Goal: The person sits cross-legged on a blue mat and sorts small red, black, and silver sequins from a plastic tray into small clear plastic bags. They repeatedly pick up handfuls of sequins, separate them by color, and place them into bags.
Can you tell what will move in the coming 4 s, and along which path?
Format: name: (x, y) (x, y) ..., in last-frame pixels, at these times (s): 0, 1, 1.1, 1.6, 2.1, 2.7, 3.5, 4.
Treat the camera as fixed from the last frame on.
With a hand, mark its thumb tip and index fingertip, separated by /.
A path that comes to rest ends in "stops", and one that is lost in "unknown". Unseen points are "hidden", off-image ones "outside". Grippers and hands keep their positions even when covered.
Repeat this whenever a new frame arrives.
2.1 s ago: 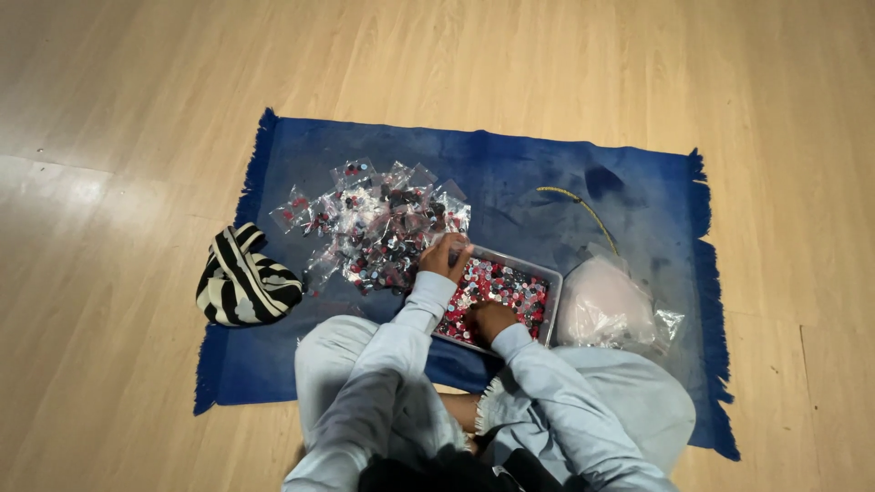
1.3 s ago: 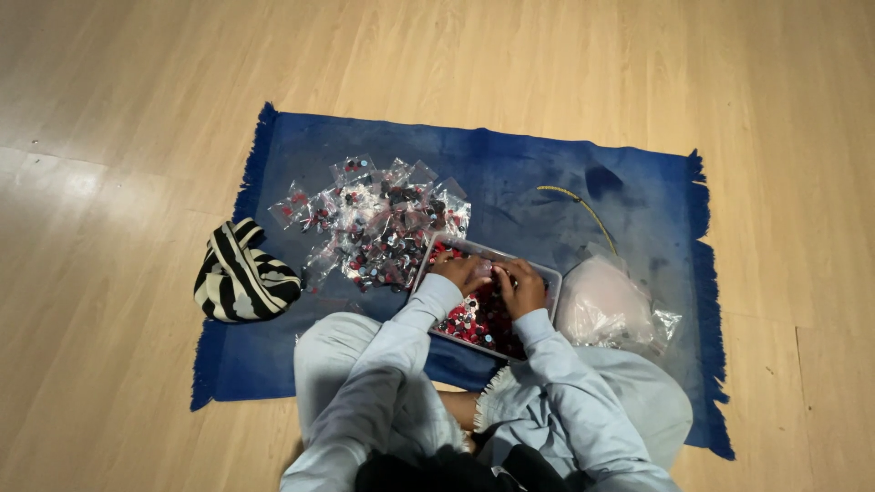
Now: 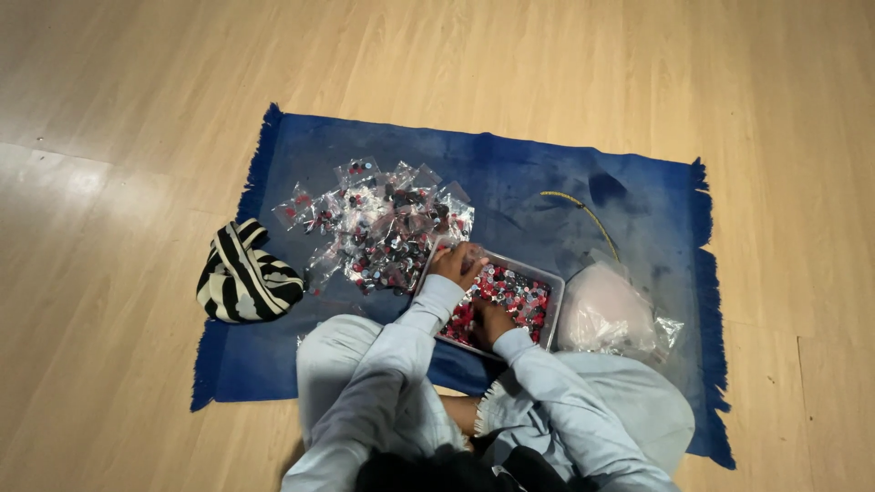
small clear plastic bag: (472, 258) (487, 277) (487, 277) (484, 277) (485, 274) (451, 266) (454, 276) (471, 290)
left hand: (487, 261)/(469, 255) (494, 288)/(486, 276) (494, 288)/(487, 273) (491, 289)/(483, 272) (486, 286)/(478, 268) (451, 285)/(445, 268) (445, 281)/(446, 279) (480, 299)/(469, 286)
right hand: (469, 324)/(466, 308) (493, 273)/(492, 266) (491, 273)/(490, 266) (492, 269)/(502, 269) (491, 267)/(494, 263) (450, 335)/(438, 321) (481, 307)/(480, 298) (478, 289)/(483, 280)

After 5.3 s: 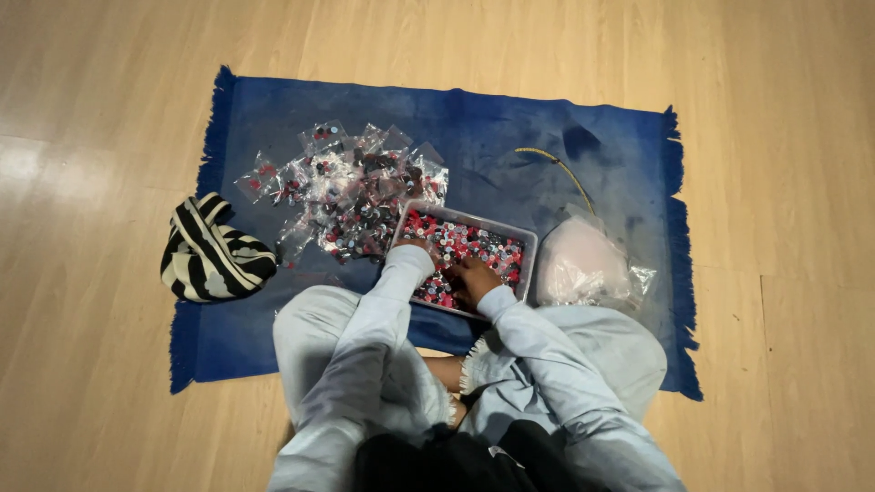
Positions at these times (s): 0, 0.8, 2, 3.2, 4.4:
small clear plastic bag: (436, 254) (452, 259) (450, 266) (449, 264) (450, 255)
left hand: (435, 250)/(424, 255) (461, 263)/(444, 264) (453, 271)/(445, 259) (453, 266)/(446, 270) (450, 267)/(448, 246)
right hand: (455, 297)/(449, 271) (472, 259)/(470, 247) (455, 257)/(456, 252) (450, 257)/(456, 253) (456, 252)/(458, 251)

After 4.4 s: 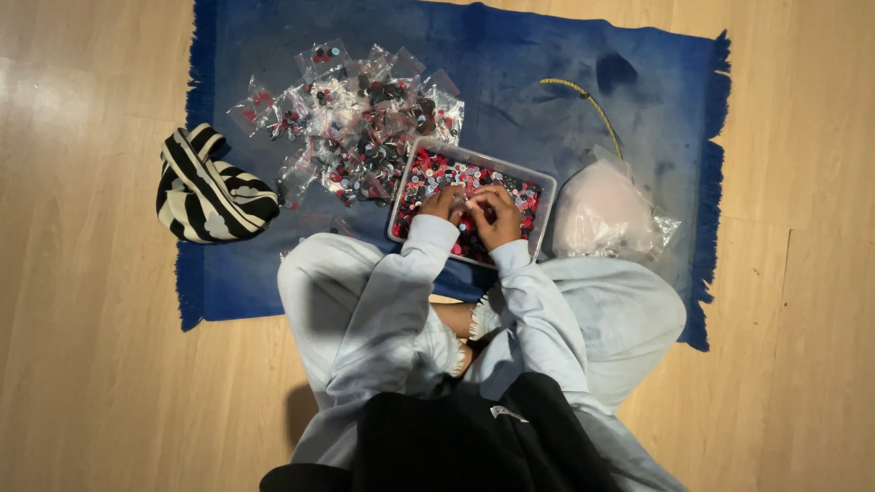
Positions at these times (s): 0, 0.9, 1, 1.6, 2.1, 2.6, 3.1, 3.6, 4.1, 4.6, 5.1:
small clear plastic bag: (461, 202) (452, 190) (452, 190) (460, 198) (463, 194) (448, 190) (461, 195) (446, 186) stops
left hand: (460, 214)/(459, 192) (469, 199)/(450, 170) (472, 199)/(452, 171) (474, 208)/(463, 183) (472, 202)/(463, 180) (463, 194)/(450, 174) (472, 208)/(460, 184) (462, 190)/(447, 170) (459, 189)/(444, 168) (462, 190)/(447, 170) (461, 185)/(446, 163)
right hand: (468, 200)/(470, 200) (478, 212)/(475, 202) (479, 214)/(481, 200) (492, 200)/(490, 191) (485, 189)/(482, 180) (450, 222)/(450, 216) (470, 190)/(472, 185) (442, 237)/(438, 220) (473, 202)/(475, 201) (482, 200)/(484, 196) (476, 178)/(477, 173)

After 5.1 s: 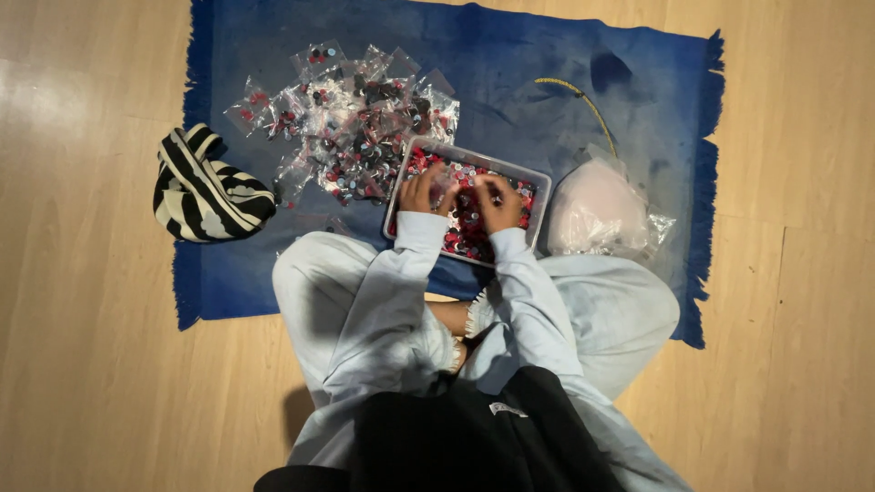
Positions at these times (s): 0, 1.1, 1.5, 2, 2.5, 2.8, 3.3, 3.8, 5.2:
small clear plastic bag: (443, 182) (441, 182) (453, 187) (449, 187) (449, 192) (457, 197) (448, 187) stops
left hand: (460, 186)/(445, 165) (457, 185)/(437, 163) (461, 198)/(451, 175) (465, 194)/(447, 172) (466, 198)/(448, 176) (464, 207)/(456, 181) (463, 195)/(445, 173) (463, 196)/(447, 174) (457, 191)/(443, 169)
right hand: (475, 179)/(476, 174) (472, 199)/(470, 190) (462, 185)/(460, 173) (489, 215)/(490, 208) (487, 200)/(488, 200) (468, 185)/(468, 183) (469, 229)/(482, 222) (472, 197)/(471, 190) (470, 225)/(472, 218)

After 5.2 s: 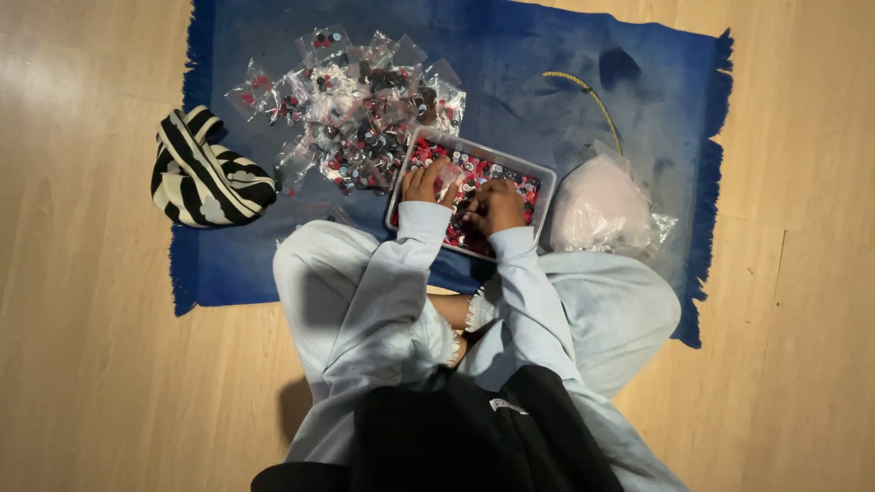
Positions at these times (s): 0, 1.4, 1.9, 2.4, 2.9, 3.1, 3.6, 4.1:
right hand: (471, 218)/(474, 210) (491, 184)/(502, 174) (462, 203)/(463, 199) (479, 184)/(477, 184) (481, 171)/(479, 166) (492, 191)/(499, 184) (468, 191)/(467, 187) (476, 173)/(474, 168)

